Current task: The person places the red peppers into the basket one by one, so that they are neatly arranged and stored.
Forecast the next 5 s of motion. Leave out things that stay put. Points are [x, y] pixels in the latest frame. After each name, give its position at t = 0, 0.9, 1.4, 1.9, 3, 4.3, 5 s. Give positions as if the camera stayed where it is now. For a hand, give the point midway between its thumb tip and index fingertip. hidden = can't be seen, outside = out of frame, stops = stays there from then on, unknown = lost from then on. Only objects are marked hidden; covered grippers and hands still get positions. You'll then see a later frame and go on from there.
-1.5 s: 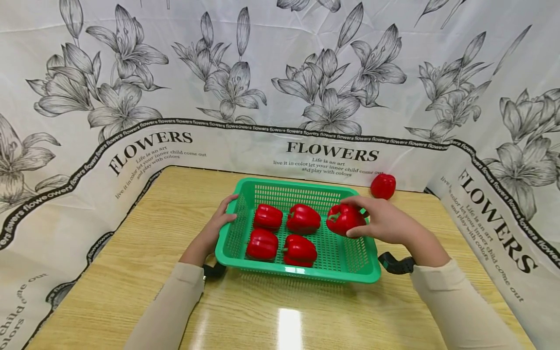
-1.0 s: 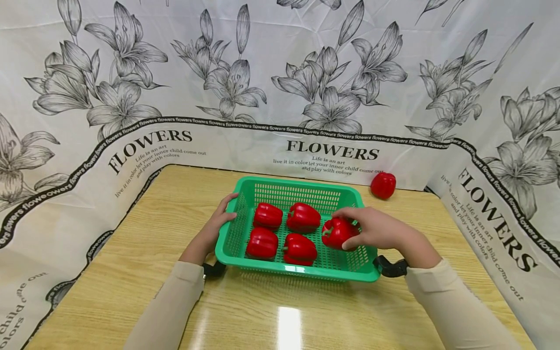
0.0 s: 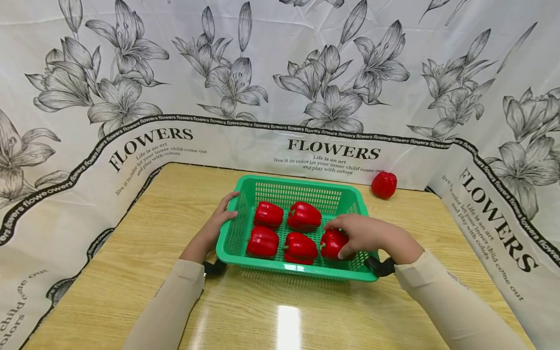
right hand: [340, 242] [336, 245] [336, 245] [337, 244] [340, 214] [370, 181] [382, 181]

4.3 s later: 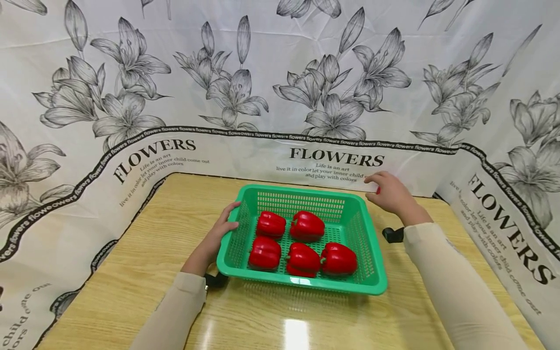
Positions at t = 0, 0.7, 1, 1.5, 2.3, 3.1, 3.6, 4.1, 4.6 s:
red bell pepper: hidden [386, 192] [387, 192] [386, 192] [385, 195] [386, 199] [393, 207] [392, 208] [387, 204]
right hand: [374, 188] [386, 187] [388, 190] [390, 192] [390, 191] [390, 195] [397, 200] [397, 205] [393, 200]

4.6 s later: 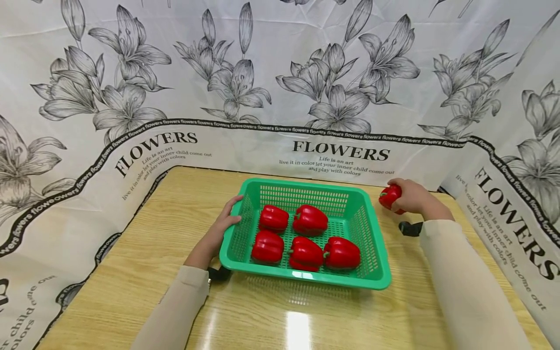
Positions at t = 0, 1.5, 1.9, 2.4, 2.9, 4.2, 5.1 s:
red bell pepper: [392, 198] [387, 191] [383, 190] [373, 191] [361, 196] [348, 210] [341, 217]
right hand: [398, 195] [391, 188] [387, 186] [376, 187] [365, 193] [353, 209] [345, 214]

